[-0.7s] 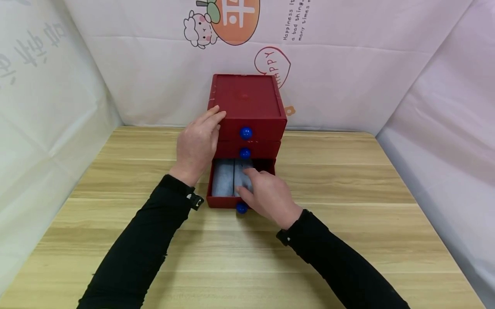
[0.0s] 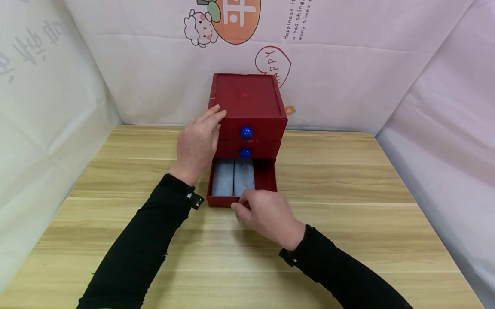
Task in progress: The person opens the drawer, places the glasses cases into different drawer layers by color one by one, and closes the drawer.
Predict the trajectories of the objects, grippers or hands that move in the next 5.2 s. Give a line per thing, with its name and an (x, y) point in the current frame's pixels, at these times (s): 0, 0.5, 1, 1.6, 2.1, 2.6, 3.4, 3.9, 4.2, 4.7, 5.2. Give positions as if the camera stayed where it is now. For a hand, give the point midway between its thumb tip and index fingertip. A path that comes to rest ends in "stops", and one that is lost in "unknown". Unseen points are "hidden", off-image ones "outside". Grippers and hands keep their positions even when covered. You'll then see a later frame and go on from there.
red drawer with blue knob: (242, 185) (242, 185) (242, 185) (242, 184) (241, 184) (242, 183) (244, 169) (244, 165) stops
right hand: (243, 209) (242, 229) (244, 217) (243, 212) (243, 212) (243, 212) (245, 185) (245, 174) stops

